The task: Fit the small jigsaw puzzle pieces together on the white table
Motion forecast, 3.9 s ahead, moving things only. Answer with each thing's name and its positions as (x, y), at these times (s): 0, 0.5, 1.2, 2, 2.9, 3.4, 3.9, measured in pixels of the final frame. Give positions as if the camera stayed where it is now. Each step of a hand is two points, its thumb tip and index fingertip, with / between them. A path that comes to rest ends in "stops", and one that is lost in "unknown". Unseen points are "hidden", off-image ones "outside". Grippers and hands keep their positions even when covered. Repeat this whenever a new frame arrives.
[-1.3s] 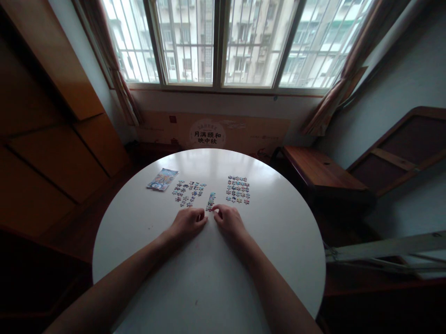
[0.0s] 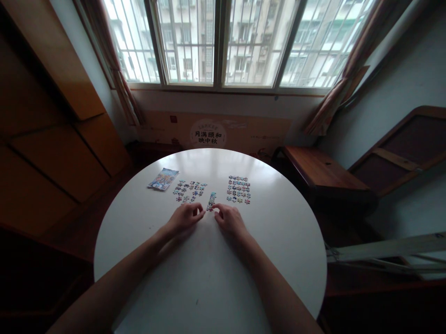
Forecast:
left hand: (203, 211)/(201, 215) (176, 196)/(176, 194) (188, 206)/(188, 200) (191, 207)/(189, 208) (189, 209)/(189, 209) stops

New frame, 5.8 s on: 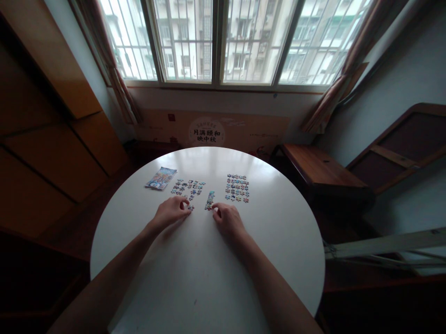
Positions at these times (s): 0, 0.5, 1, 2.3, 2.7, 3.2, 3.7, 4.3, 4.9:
small jigsaw piece: (191, 208) (193, 210) (195, 211) (207, 211) stops
left hand: (190, 211)/(189, 206) (194, 212)/(192, 210) (195, 213)/(193, 210) (206, 212)/(205, 211) (205, 213)/(204, 212) (203, 214)/(205, 215) (206, 215)/(209, 210) (205, 214)/(207, 209) (203, 210)/(202, 211)

